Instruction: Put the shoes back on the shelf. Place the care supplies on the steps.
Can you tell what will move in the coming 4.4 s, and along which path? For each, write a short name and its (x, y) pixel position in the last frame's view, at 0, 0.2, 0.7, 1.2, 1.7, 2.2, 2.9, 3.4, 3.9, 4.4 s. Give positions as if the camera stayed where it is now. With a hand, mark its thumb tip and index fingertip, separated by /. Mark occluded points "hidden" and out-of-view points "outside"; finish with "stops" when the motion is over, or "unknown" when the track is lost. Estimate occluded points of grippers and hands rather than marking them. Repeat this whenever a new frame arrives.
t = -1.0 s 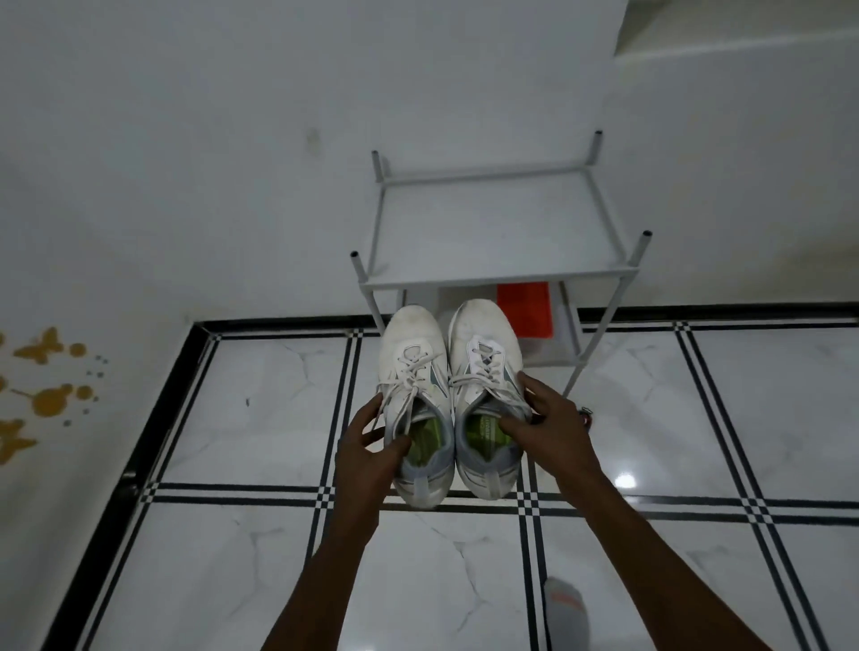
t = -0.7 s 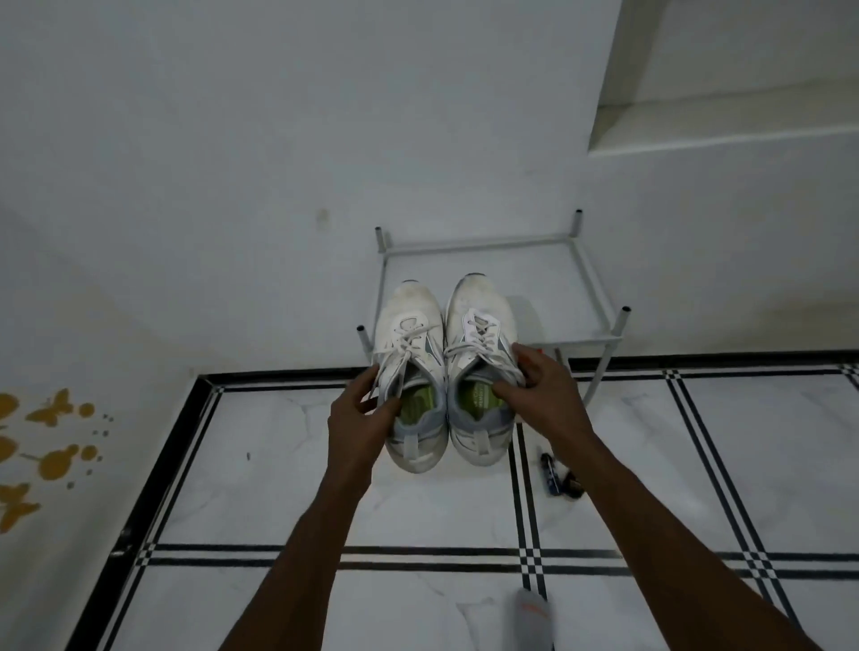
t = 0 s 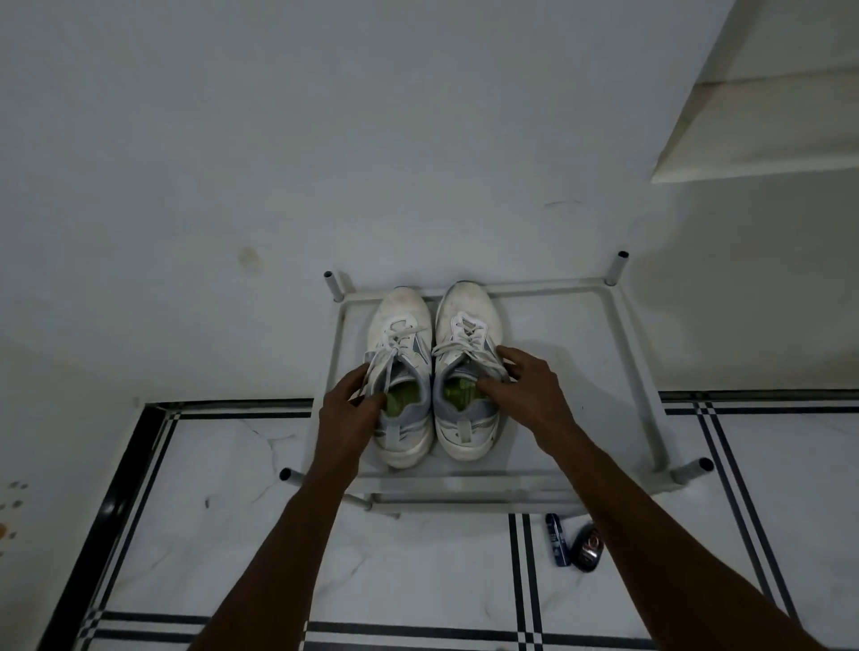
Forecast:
white sneaker (left foot): (400, 376) (401, 374) (362, 356) stops
white sneaker (right foot): (467, 370) (468, 369) (447, 354) stops
blue spray bottle with white cap: (557, 540) (557, 540) (557, 540) (557, 540) (559, 532) (567, 545) (788, 480) outside (709, 72) (699, 96)
black and red shoe shine sponge: (587, 548) (587, 548) (587, 548) (587, 548) (587, 548) (603, 555) outside outside (796, 75) (764, 96)
left hand: (381, 402)/(375, 363) (388, 395)/(379, 360) (493, 500)/(497, 485) (582, 605)/(585, 594) (572, 548)/(556, 543) (581, 564)/(570, 561) (828, 524)/(801, 493) outside (728, 100)/(722, 81) (729, 116)/(705, 105)
right hand: (477, 382)/(496, 348) (475, 380)/(496, 343) (537, 468)/(533, 448) (640, 582)/(634, 573) (586, 559)/(608, 554) (597, 563)/(606, 562) outside outside (806, 65)/(796, 101) (763, 95)/(773, 124)

